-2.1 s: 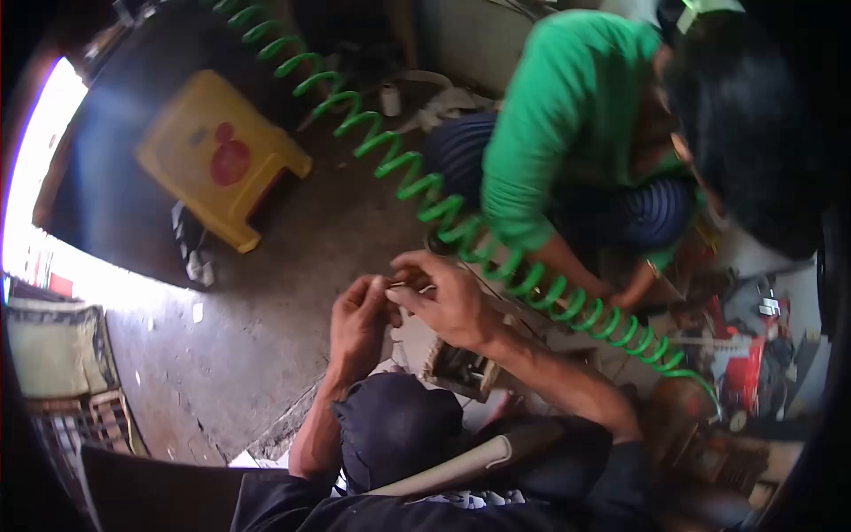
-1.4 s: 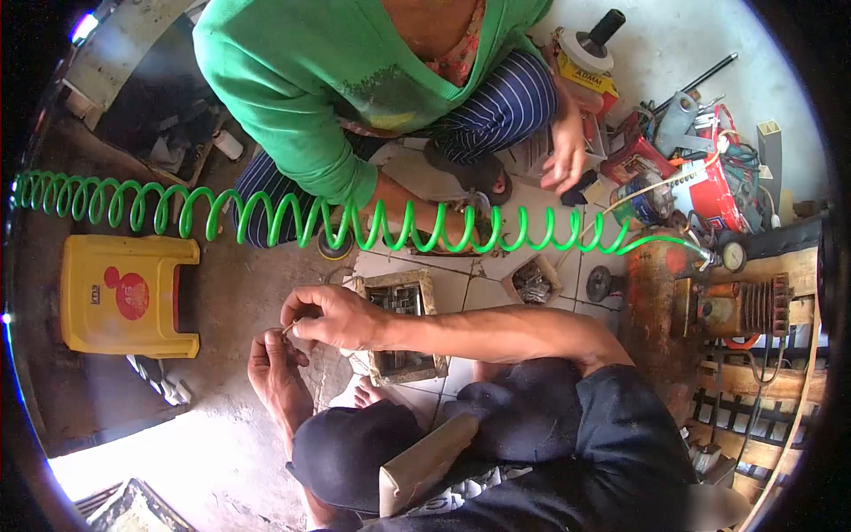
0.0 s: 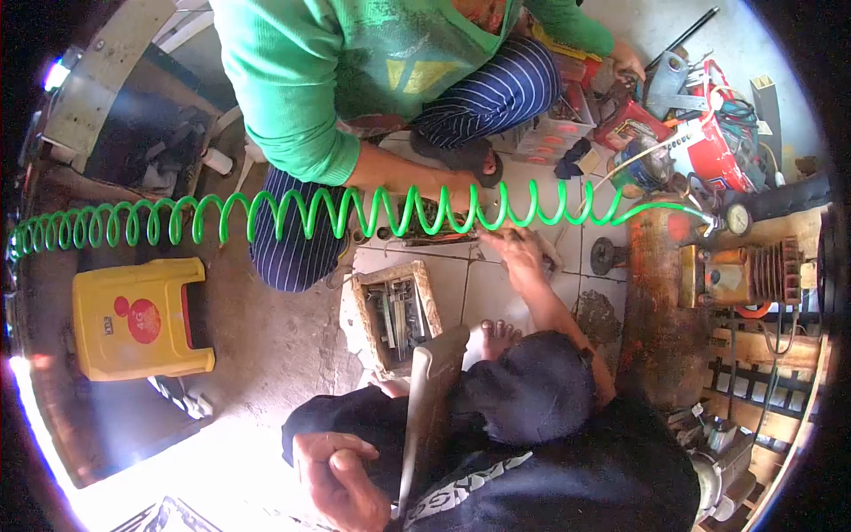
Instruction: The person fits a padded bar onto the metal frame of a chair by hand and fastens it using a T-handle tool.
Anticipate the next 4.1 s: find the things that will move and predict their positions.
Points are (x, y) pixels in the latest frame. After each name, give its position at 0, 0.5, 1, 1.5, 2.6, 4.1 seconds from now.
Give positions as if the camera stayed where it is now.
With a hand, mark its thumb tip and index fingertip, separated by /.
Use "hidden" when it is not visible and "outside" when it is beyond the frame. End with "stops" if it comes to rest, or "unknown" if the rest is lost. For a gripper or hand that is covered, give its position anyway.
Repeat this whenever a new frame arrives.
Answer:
taupe padded bar: (428, 412) (450, 373) (327, 453) (253, 470) (272, 478) (273, 473)
small metal bolt: hidden hidden (411, 311) (304, 314) (306, 313) (297, 333)
left hand: (340, 450)/(350, 449) (447, 405)/(416, 367) (359, 405)/(350, 363) (321, 358)/(311, 308) (344, 356)/(319, 331) (329, 367)/(306, 330)
right hand: (506, 219)/(495, 222) (471, 359)/(442, 348) (414, 319)/(402, 305) (327, 317)/(307, 306) (314, 308)/(346, 299) (297, 336)/(322, 322)

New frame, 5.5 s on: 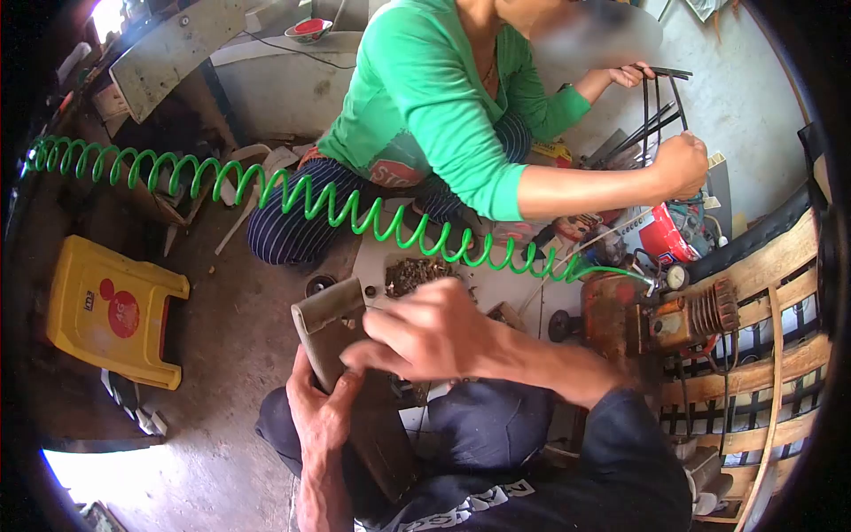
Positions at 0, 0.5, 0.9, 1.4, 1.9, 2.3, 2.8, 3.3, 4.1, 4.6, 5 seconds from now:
taupe padded bar: (359, 392) (291, 355) (89, 417) hidden hidden hidden hidden hidden hidden hidden hidden
black T-handle wrench: (678, 104) (678, 104) (678, 104) (678, 104) outside hidden hidden hidden hidden outside outside
small metal bolt: (350, 323) (256, 278) (60, 244) hidden hidden hidden hidden hidden hidden hidden hidden
left hand: (357, 365)/(338, 334) (262, 319)/(267, 288) (34, 307)/(84, 271) unknown
right hand: (360, 343)/(397, 332) (605, 133)/(625, 112) (478, 54)/(484, 70) (583, 481)/(565, 471) (508, 93)/(499, 116) (551, 28)/(549, 46) unknown

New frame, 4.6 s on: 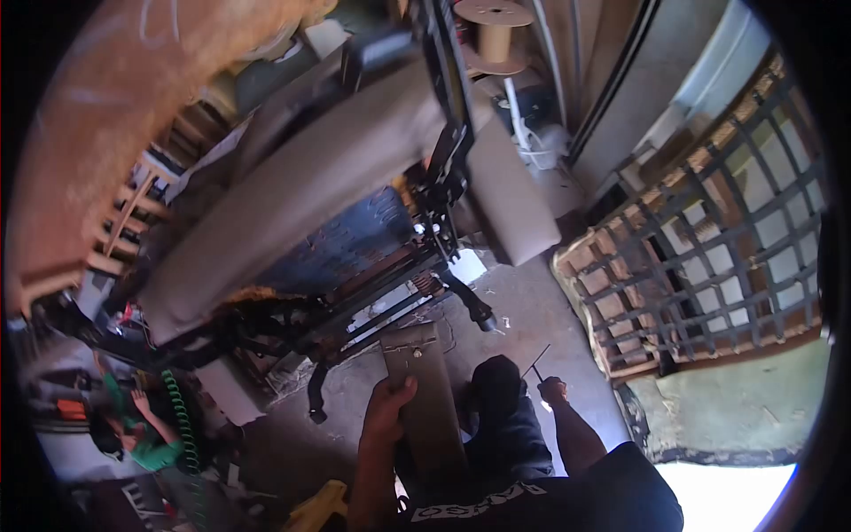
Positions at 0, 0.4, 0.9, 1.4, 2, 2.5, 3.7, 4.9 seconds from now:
taupe padded bar: (425, 406) (426, 388) (437, 408) (403, 391) (299, 285) (281, 262) (276, 262) (161, 208)
black T-handle wrench: (537, 370) (521, 335) (517, 326) stops
small metal bolt: (418, 352) (409, 352) (439, 373) (432, 337) (401, 268) (383, 225) (372, 216) (390, 288)
left hand: (413, 376)/(422, 368) (408, 371)/(412, 363) (437, 385)/(433, 371) (419, 352)/(409, 326) (352, 260)/(333, 207) (344, 232)/(327, 180) (332, 230)/(320, 180) (262, 132)/(253, 74)
right hand: (539, 383)/(541, 384) (527, 351)/(528, 349) (449, 373)/(458, 368) (436, 343)/(446, 331) (406, 270)/(412, 266) (382, 223)/(387, 223) (375, 220)/(380, 217) (404, 289)/(401, 289)

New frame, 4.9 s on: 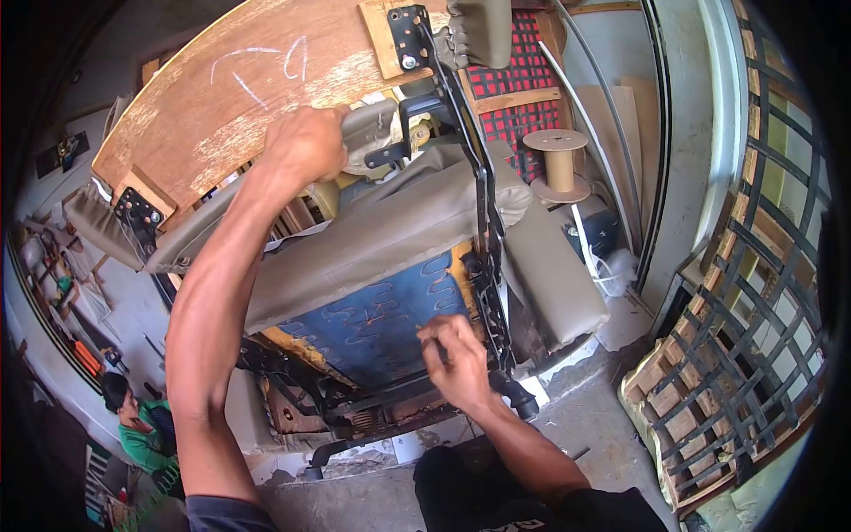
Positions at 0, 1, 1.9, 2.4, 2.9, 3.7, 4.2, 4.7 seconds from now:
taupe padded bar: (259, 180) (311, 188) (317, 187) (367, 153) (340, 161) (326, 171) (306, 178) (304, 188)
small metal bolt: hidden hidden hidden hidden hidden (307, 209) (291, 217) (287, 232)
left hand: (341, 155)/(344, 122) (370, 150)/(372, 130) (377, 142)/(382, 117) (373, 144)/(371, 112) (343, 154)/(331, 140) (273, 188)/(279, 182) (256, 206)/(262, 199) (252, 220)/(257, 213)
right hand: (434, 336)/(430, 329) (446, 365)/(438, 359) (438, 376)/(432, 370) (433, 384)/(427, 379) (431, 385)/(427, 381) (392, 293)/(380, 289) (388, 321)/(379, 322) (405, 343)/(398, 348)

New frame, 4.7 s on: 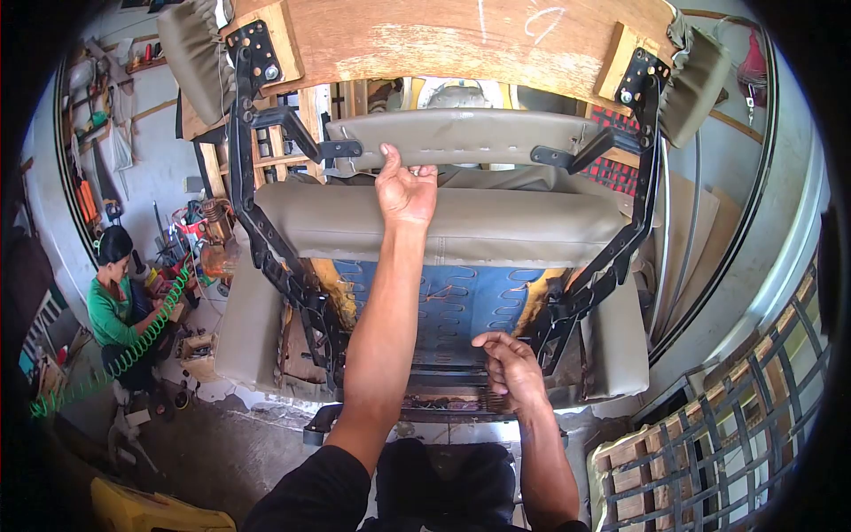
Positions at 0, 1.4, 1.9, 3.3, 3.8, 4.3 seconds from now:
taupe padded bar: (459, 138) (450, 144) (453, 147) (471, 143) stops
left hand: (383, 137)/(390, 133) (369, 145)/(378, 138) (369, 142)/(375, 137) (369, 143)/(374, 131) (368, 145)/(375, 129) (355, 145)/(372, 127)
right hand: (488, 341)/(478, 341) (489, 353)/(478, 352) (521, 295)/(521, 283) (558, 177)/(567, 167) (565, 178)/(573, 167) (563, 177)/(575, 169)

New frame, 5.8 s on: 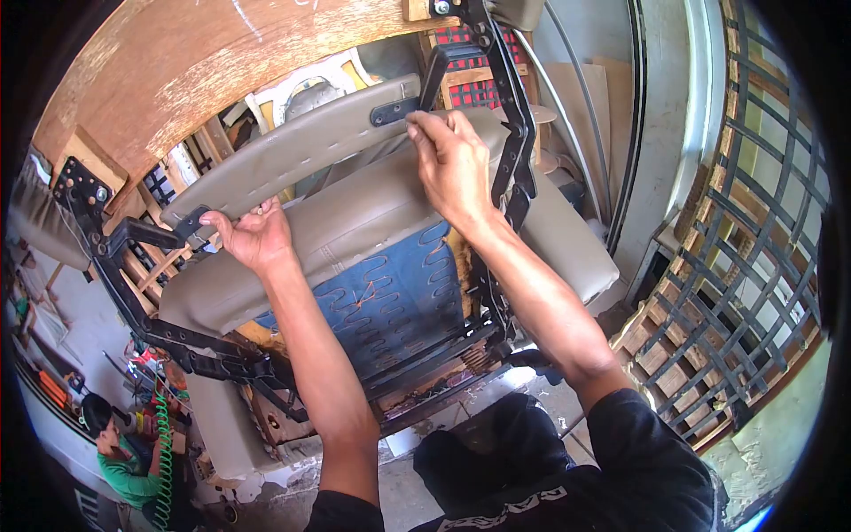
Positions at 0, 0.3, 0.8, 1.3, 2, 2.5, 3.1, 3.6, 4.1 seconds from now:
taupe padded bar: (299, 150) (292, 154) (284, 157) (284, 155) (283, 160) (281, 161) (279, 162) (279, 162) (273, 167)
small metal bolt: (410, 121) (402, 114) (395, 110) hidden hidden hidden hidden hidden hidden
right hand: (418, 129)/(414, 114) (408, 118)/(413, 102) (398, 113)/(404, 109) stops

